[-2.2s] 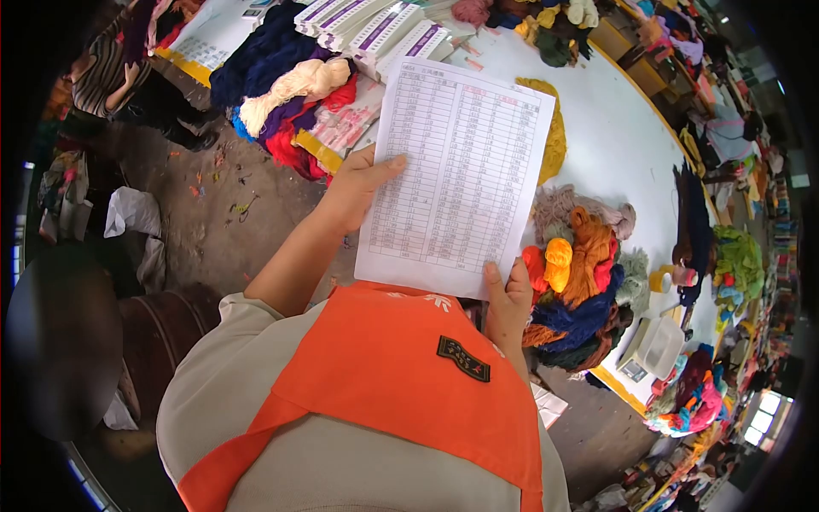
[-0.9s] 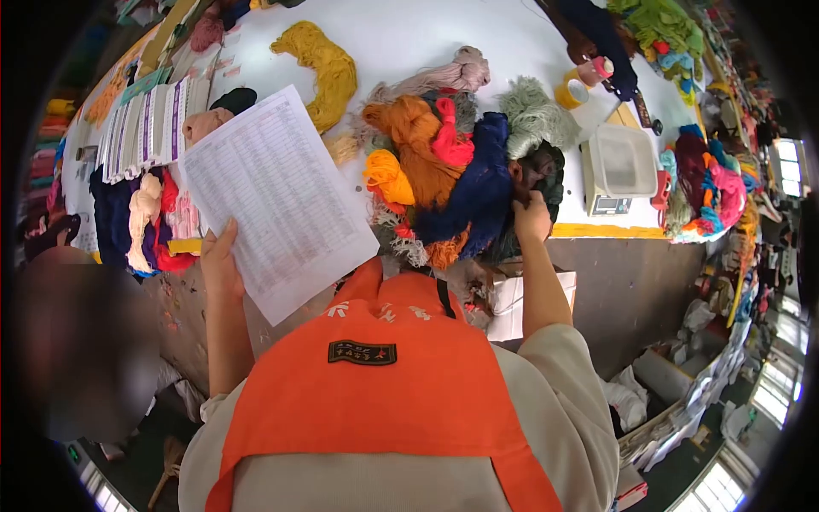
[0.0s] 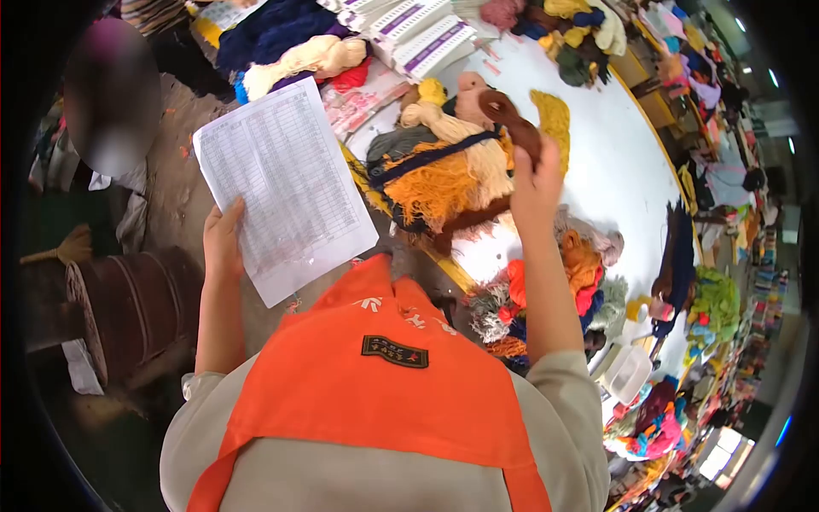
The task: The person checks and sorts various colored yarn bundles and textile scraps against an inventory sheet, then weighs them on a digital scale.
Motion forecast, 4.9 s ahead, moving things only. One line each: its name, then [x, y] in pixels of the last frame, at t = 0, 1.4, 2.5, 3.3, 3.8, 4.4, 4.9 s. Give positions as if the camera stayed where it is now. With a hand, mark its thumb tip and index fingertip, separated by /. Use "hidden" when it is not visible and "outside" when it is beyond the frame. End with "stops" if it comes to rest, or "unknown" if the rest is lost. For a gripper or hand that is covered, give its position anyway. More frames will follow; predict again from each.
printed inventory sheet: [284, 189] [538, 248] [545, 268] [476, 193] [278, 142] [370, 116] [538, 205]
reddish-brown yarn skein: [514, 134] [454, 213] stops
blackish-green yarn bundle: [551, 362] [551, 362] [558, 348] [609, 357] [542, 129] [493, 153] [485, 160]
left hand: [240, 198]/[247, 190] [508, 232]/[510, 219] [540, 270]/[528, 248] [455, 186]/[446, 174] [245, 155]/[246, 154] [331, 124]/[340, 119] [512, 191]/[511, 181]
right hand: [520, 149]/[532, 132] [546, 315]/[550, 303] [580, 349]/[589, 364] [622, 383]/[633, 379] [571, 189]/[577, 171] [466, 179]/[467, 169] [550, 286]/[551, 278]

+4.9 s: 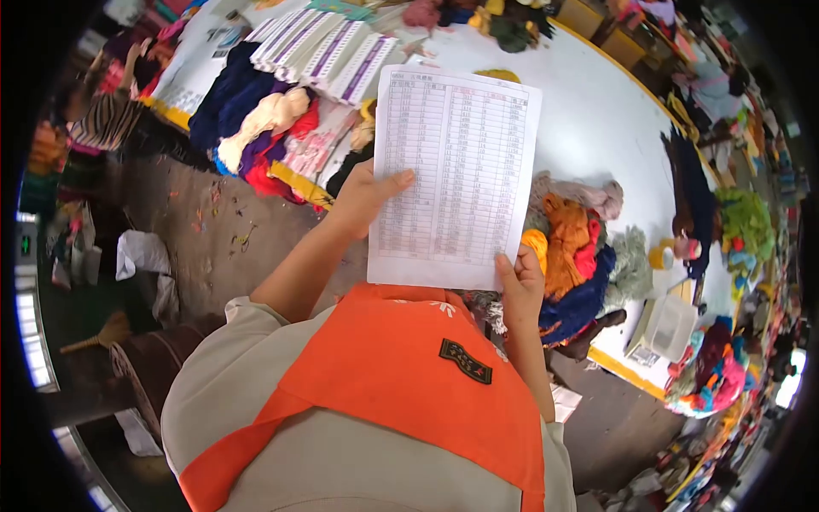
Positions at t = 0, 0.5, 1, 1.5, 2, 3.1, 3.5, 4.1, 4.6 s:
printed inventory sheet: [452, 179] [575, 242] [606, 256] [605, 259] [584, 252] [279, 155] [260, 179] [293, 198] [281, 195]
dark brown yarn skein: [591, 334] [591, 334] [591, 334] [597, 326] [606, 322] [461, 218] [408, 173] [411, 164] [411, 164]
mustard yellow yarn skein: [498, 76] [498, 76] [498, 76] [498, 76] [498, 76] [498, 76] [498, 76] [509, 111] [542, 73]
left hand: [411, 177]/[418, 167] [556, 229]/[554, 220] [590, 250]/[585, 237] [593, 256]/[588, 245] [568, 251]/[561, 235] [249, 171]/[253, 163] [234, 196]/[240, 193] [270, 218]/[272, 218] [258, 215]/[260, 215]
right hand: [500, 257]/[502, 248] [585, 316]/[584, 310] [598, 345]/[607, 344] [589, 347]/[595, 348] [605, 322]/[601, 318] [488, 230]/[485, 200] [449, 166]/[464, 165] [507, 154]/[510, 159] [613, 40]/[589, 13]

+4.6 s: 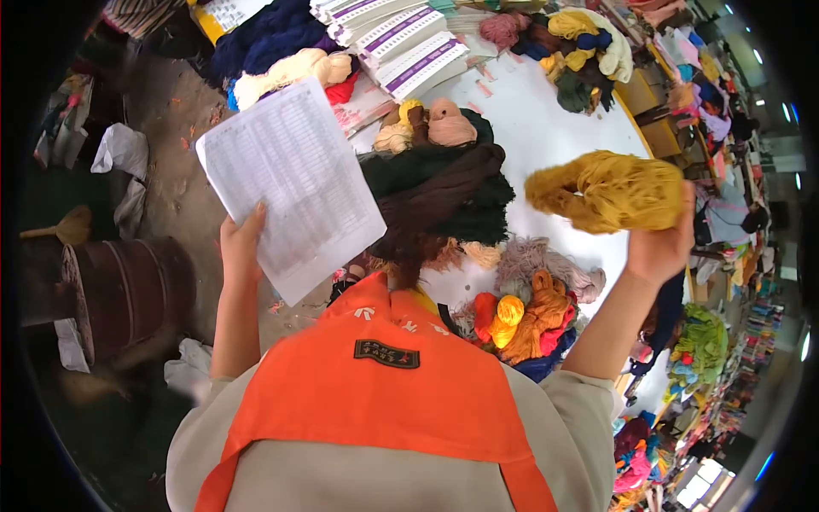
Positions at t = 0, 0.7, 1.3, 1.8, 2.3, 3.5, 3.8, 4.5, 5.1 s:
printed inventory sheet: [292, 188] [271, 197] [279, 182] [293, 175] [327, 178] [539, 331] [541, 329] [541, 320] [548, 323]
mustard yellow yarn skein: [608, 192] [399, 157] [403, 167] [440, 208] stops
left hand: [261, 206]/[262, 201] [241, 213]/[249, 202] [247, 196]/[259, 186] [260, 185]/[273, 176] [291, 180]/[304, 172] [522, 331]/[520, 310] [528, 329]/[525, 314] [525, 323]/[523, 304] [532, 326]/[530, 308]
right hand: [691, 220]/[689, 183] [432, 138]/[450, 112] [418, 175]/[423, 156] [421, 173]/[428, 155] [422, 177]/[428, 158] [526, 400]/[534, 393] [521, 391]/[532, 386] [546, 357]/[556, 351] [550, 359]/[559, 352]

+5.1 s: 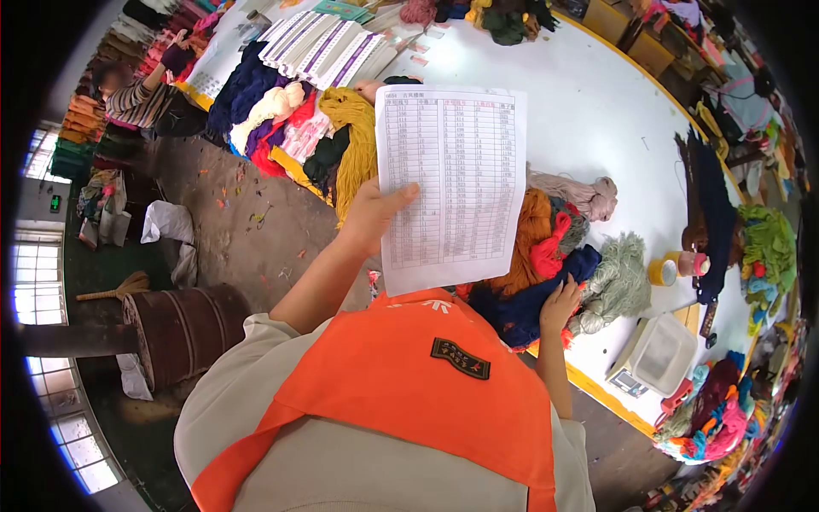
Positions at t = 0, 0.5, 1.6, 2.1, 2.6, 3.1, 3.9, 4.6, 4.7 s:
printed inventory sheet: [450, 188] [450, 188] [427, 190] [348, 151] [223, 143] [228, 147] [331, 134] [432, 158] [431, 158]
navy blue yarn bundle: [535, 301] [535, 301] [541, 303] [547, 306] [372, 150] [401, 127] [345, 149] stops
left hand: [416, 187]/[423, 178] [416, 189]/[424, 179] [393, 195]/[399, 188] [315, 155]/[323, 150] [200, 158]/[207, 154] [210, 160]/[220, 155] [300, 137]/[316, 129] [399, 152]/[410, 146] [397, 153]/[408, 146]
right hand: [560, 283]/[571, 274] [561, 283]/[571, 273] [582, 273]/[599, 269] [566, 323]/[596, 320] [378, 120]/[375, 106] [347, 137]/[360, 112] [454, 309]/[477, 298] [498, 309]/[522, 297] [508, 302]/[529, 294]

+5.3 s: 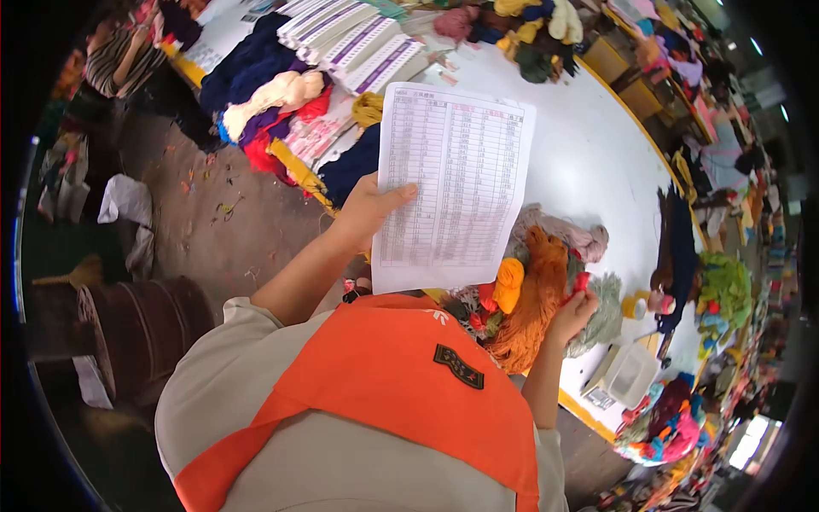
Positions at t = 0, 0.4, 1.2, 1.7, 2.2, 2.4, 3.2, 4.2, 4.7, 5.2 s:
printed inventory sheet: [450, 188] [359, 157] [271, 153] [426, 171] [486, 205] [467, 202] [249, 137] [276, 147] [388, 169] [489, 209]
thin pinkish-red yarn skein: [578, 287] [536, 226] [381, 121] hidden hidden hidden [402, 165] stops
rust orange yarn bundle: [537, 294] [537, 294] [537, 294] [537, 294] [539, 298] [538, 290] [544, 167] [468, 148] [449, 159] [449, 159]
bright yellow-orange yarn skein: [508, 284] [508, 284] [508, 284] [508, 284] [508, 284] [508, 284] [508, 284] [508, 284] [508, 284] [521, 310]
left hand: [415, 188]/[423, 179] [324, 166]/[333, 156] [243, 170]/[253, 159] [389, 164]/[394, 152] [462, 198]/[461, 188] [441, 196]/[439, 187] [219, 151]/[226, 148] [245, 163]/[257, 154] [353, 166]/[359, 156] [461, 198]/[466, 187]
right hand: [579, 292]/[582, 289] [567, 226]/[572, 215] [391, 175]/[397, 143] [490, 329]/[505, 318] [534, 285]/[569, 281] [544, 283]/[569, 274] [520, 198]/[562, 167] [383, 172]/[378, 137] [472, 319]/[491, 302] [508, 317]/[532, 304]

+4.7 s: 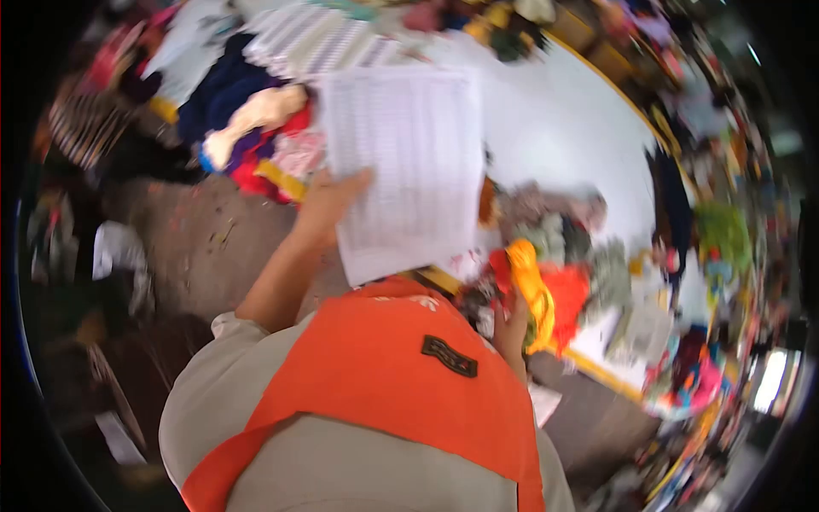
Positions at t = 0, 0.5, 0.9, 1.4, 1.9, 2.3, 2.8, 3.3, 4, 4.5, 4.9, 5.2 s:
printed inventory sheet: [404, 173] [507, 197] [478, 179] [444, 165] [276, 165] [282, 195] [387, 181] [490, 216] [546, 235] [545, 236] [552, 241] [560, 242]
bright yellow-orange yarn skein: [532, 292] [548, 288] [557, 273] [665, 323] [518, 209] [411, 168] [471, 179] stops
olive green yarn skein: [520, 295] [520, 295] [520, 295] [520, 295] [520, 295] [520, 295] [547, 269] [612, 301] [576, 278] [574, 279] [579, 279] [583, 278]
left hand: [369, 175]/[370, 164] [480, 191]/[481, 180] [444, 182]/[445, 168] [408, 172]/[414, 160] [247, 183]/[254, 173] [247, 211]/[250, 205] [355, 187]/[352, 179] [470, 221]/[459, 210] [521, 240]/[517, 225] [520, 243]/[514, 226] [529, 244]/[522, 233] [541, 245]/[535, 233]
right hand: [498, 304]/[513, 285] [530, 296]/[551, 280] [543, 287]/[563, 270] [680, 343]/[695, 324] [583, 169]/[568, 139] [411, 177]/[441, 148] [522, 279]/[543, 269] [607, 295]/[612, 284] [556, 274]/[573, 260] stops

